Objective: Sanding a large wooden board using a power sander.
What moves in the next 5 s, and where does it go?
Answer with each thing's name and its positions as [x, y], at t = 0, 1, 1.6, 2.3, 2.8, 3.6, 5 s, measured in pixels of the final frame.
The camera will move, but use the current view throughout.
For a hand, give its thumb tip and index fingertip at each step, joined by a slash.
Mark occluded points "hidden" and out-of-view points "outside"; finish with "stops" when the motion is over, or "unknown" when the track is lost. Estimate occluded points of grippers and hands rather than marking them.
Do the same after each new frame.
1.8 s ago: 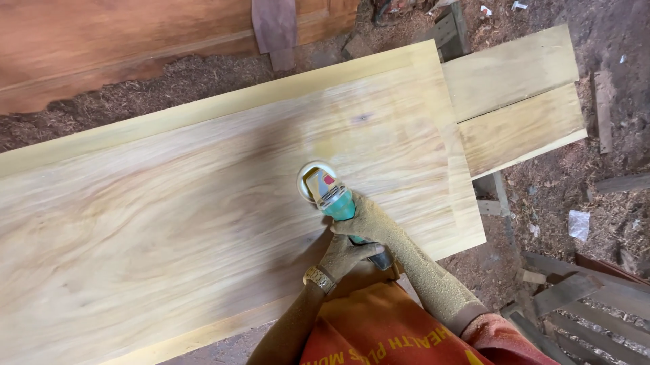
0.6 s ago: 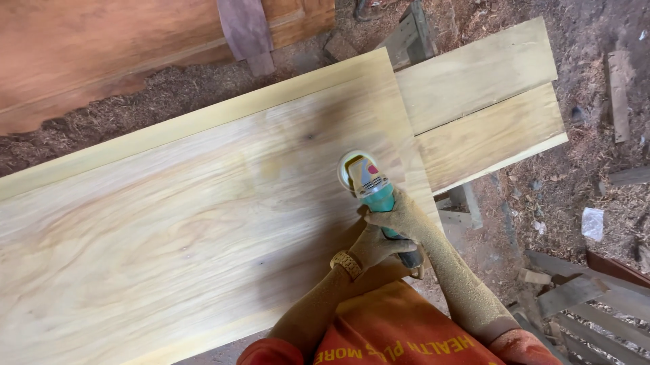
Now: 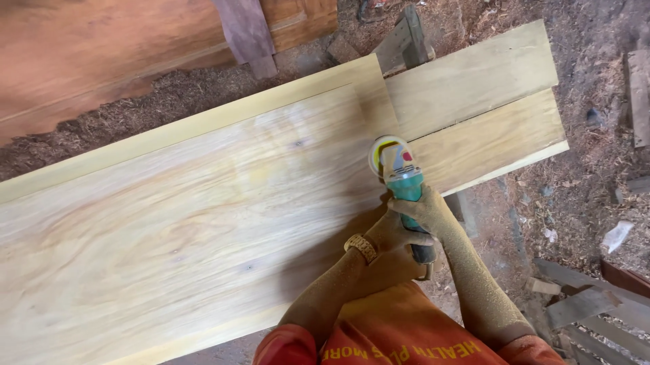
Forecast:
teal angle grinder sander: [405, 188] [336, 197] [289, 213] [241, 222] [201, 225] [247, 202] [358, 168]
left hand: [430, 243]/[429, 210] [358, 252]/[362, 227] [309, 267]/[315, 238] [266, 271]/[273, 232] [238, 265]/[240, 236] [276, 247]/[280, 217] [387, 218]/[387, 190]
right hand: [392, 206]/[401, 195] [324, 217]/[337, 200] [279, 233]/[295, 217] [229, 244]/[238, 220] [195, 251]/[204, 221] [236, 226]/[246, 198] [346, 187]/[349, 165]

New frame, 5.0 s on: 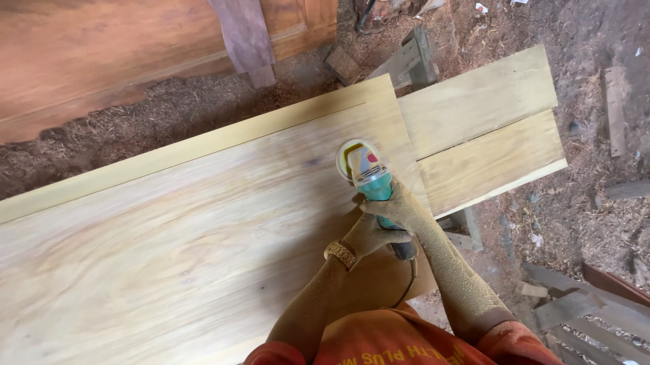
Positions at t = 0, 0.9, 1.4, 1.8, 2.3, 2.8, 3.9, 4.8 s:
teal angle grinder sander: [375, 189] [399, 183] [358, 189] [321, 197] [279, 208] [244, 215] [260, 193] [336, 168]
left hand: [407, 239]/[404, 210] [421, 239]/[421, 212] [385, 242]/[386, 214] [348, 248]/[350, 222] [308, 260]/[310, 225] [279, 262]/[278, 226] [297, 238]/[294, 210] [367, 218]/[367, 190]
right hand: [365, 208]/[366, 185] [385, 199]/[392, 188] [348, 208]/[356, 192] [313, 216]/[321, 197] [270, 230]/[279, 209] [237, 239]/[239, 214] [252, 220]/[261, 191] [328, 192]/[335, 164]

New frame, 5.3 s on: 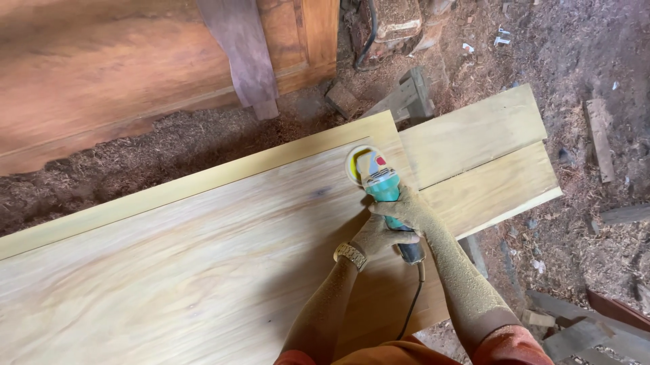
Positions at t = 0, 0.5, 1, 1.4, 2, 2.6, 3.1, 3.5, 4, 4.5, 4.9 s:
teal angle grinder sander: [384, 190] [404, 192] [391, 192] [364, 189] [320, 198] [267, 208] [240, 220] [280, 207] [337, 193] [376, 188] [412, 180]
left hand: [416, 241]/[412, 212] [432, 246]/[426, 217] [421, 244]/[417, 216] [399, 239]/[398, 217] [358, 243]/[356, 222] [309, 247]/[305, 222] [286, 253]/[281, 231] [323, 245]/[321, 226] [374, 237]/[369, 218] [408, 237]/[407, 223] [423, 234]/[407, 201]
right hand: [373, 210]/[377, 190] [392, 211]/[400, 199] [382, 210]/[388, 197] [358, 211]/[361, 193] [315, 220]/[315, 197] [265, 234]/[273, 205] [242, 246]/[246, 216] [277, 233]/[277, 207] [331, 217]/[336, 190] [365, 210]/[370, 186] [399, 201]/[403, 188]

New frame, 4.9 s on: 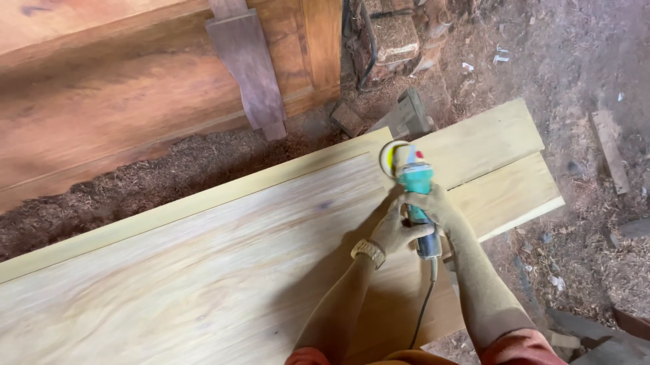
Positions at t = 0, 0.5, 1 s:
teal angle grinder sander: [415, 182] [401, 227] [305, 302]
left hand: [428, 234]/[412, 203] [276, 274]/[261, 247] [145, 330]/[106, 337]
right hand: [404, 203]/[407, 191] [388, 245]/[390, 233] [303, 328]/[298, 295]

